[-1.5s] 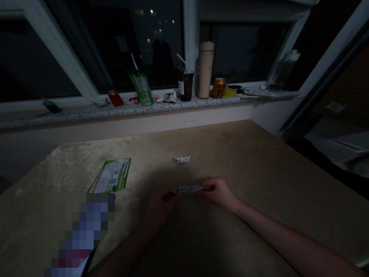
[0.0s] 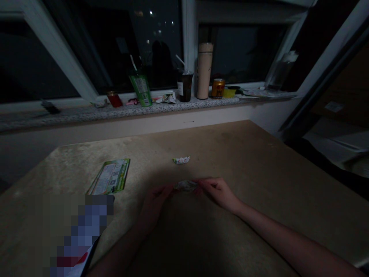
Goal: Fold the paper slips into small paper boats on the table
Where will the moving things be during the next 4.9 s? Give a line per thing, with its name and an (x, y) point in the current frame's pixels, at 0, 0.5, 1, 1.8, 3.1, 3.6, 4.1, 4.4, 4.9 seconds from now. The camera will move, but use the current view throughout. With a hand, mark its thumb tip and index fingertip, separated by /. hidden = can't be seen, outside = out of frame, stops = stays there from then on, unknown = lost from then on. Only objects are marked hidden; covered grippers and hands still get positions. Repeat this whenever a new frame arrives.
green and white paper boat: (186, 185) (186, 187) (186, 187) (187, 185) (196, 170) (199, 158) stops
left hand: (173, 185)/(178, 189) (178, 189)/(179, 183) (177, 187)/(180, 184) (175, 184)/(179, 184) (186, 167)/(188, 171) (192, 162)/(191, 156) (192, 164)/(193, 156) stops
right hand: (200, 181)/(196, 194) (195, 186)/(190, 186) (195, 183)/(192, 186) (197, 179)/(196, 186) (205, 163)/(205, 171) (207, 152)/(207, 159) (206, 150)/(207, 156) (204, 152)/(206, 157) (208, 151)/(207, 154)

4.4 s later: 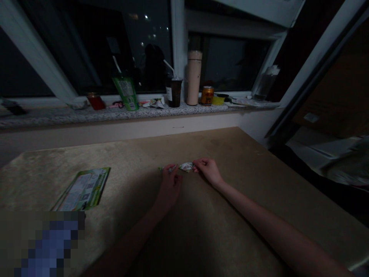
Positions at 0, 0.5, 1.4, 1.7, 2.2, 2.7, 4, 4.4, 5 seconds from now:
green and white printed paper slip: (85, 189) (85, 189) (85, 189) (85, 189) (85, 189) (87, 194) (105, 191) (129, 196) (165, 209)
left hand: (179, 175)/(181, 167) (177, 175)/(179, 167) (147, 193)/(152, 187) (128, 196)/(134, 190) (110, 206)/(106, 190) (104, 211)/(90, 197) (104, 211)/(106, 191) (117, 216)/(129, 193) (149, 233)/(164, 209)
right hand: (193, 161)/(194, 166) (196, 160)/(196, 163) (165, 180)/(163, 182) (152, 186)/(152, 188) (125, 196)/(124, 195) (108, 209)/(95, 192) (121, 198)/(108, 198) (146, 199)/(130, 200) (182, 216)/(170, 213)

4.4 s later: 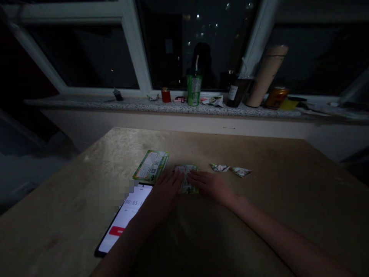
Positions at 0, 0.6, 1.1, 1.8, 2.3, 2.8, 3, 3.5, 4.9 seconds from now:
green and white printed paper slip: (186, 178) (221, 202) (236, 218) (236, 217) (234, 212) (233, 206) (232, 202) stops
left hand: (175, 192)/(184, 176) (201, 217)/(215, 201) (221, 247)/(230, 219) (223, 247)/(230, 219) (221, 246)/(228, 217) (213, 227)/(221, 201) (212, 222)/(216, 191) (218, 238)/(228, 209) (225, 240)/(230, 211)
right hand: (197, 186)/(185, 182) (236, 215)/(223, 207) (254, 249)/(238, 225) (250, 253)/(237, 221) (249, 240)/(236, 223) (244, 207)/(243, 215) (240, 194)/(237, 200) (236, 191)/(233, 194) (236, 194)/(229, 194)

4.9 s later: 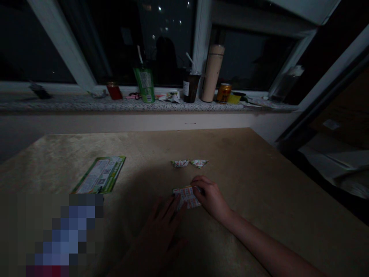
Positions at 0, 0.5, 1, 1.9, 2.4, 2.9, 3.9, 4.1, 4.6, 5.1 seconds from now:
green and white printed paper slip: (187, 197) (188, 197) (188, 198) (188, 197) (187, 199) (186, 198) (185, 191) stops
left hand: (185, 237)/(189, 206) (178, 217)/(187, 205) (169, 215)/(186, 204) (169, 216)/(186, 205) (186, 244)/(191, 206) (191, 256)/(192, 206) (185, 243)/(183, 203) (185, 246)/(184, 203) (187, 248)/(186, 205) (189, 245)/(188, 206)
right hand: (195, 188)/(189, 189) (195, 189)/(188, 188) (194, 189)/(190, 190) (197, 188)/(195, 186) (194, 190)/(194, 193) (196, 217)/(184, 206) (189, 219)/(183, 204) (189, 216)/(184, 204) (191, 214)/(186, 204) (196, 206)/(192, 205)

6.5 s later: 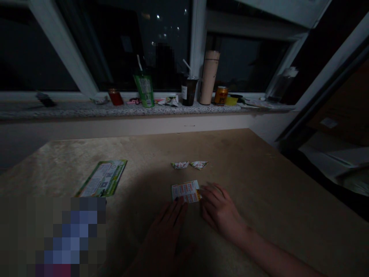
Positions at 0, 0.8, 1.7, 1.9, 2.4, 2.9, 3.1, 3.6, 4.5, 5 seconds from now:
green and white printed paper slip: (186, 192) (186, 192) (187, 193) (187, 194) (185, 199) (186, 202) (186, 202) (187, 197) (185, 195) (186, 194)
left hand: (190, 244)/(189, 206) (191, 245)/(185, 204) (181, 222)/(179, 196) (182, 220)/(179, 195) (181, 215)/(181, 193) (180, 218)/(186, 209) (181, 215)/(186, 208) (179, 225)/(189, 206) (176, 226)/(183, 199) (178, 225)/(186, 199)
right hand: (203, 205)/(197, 204) (195, 218)/(188, 205) (194, 223)/(186, 210) (194, 224)/(186, 213) (193, 225)/(183, 219) (196, 224)/(185, 217) (194, 224)/(186, 216) (194, 209)/(191, 210) (188, 190)/(187, 186) (189, 186)/(188, 187)

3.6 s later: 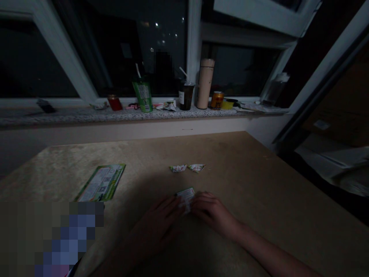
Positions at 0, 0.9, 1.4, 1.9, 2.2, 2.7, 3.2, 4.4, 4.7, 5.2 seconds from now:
left hand: (177, 228)/(188, 209) (175, 229)/(181, 202) (176, 228)/(184, 202) (179, 234)/(186, 201) (180, 235)/(186, 201) (181, 236)/(186, 200) (183, 240)/(187, 202) (182, 237)/(189, 201) (182, 237)/(190, 201) (183, 238)/(192, 205)
right hand: (192, 212)/(189, 213) (186, 193)/(185, 190) (188, 189)/(187, 190) (188, 189)/(186, 190) (188, 189)/(186, 190) (188, 190)/(186, 190) (188, 191)/(186, 187) (195, 211)/(185, 198) (195, 210)/(186, 197) (191, 199)/(188, 190)

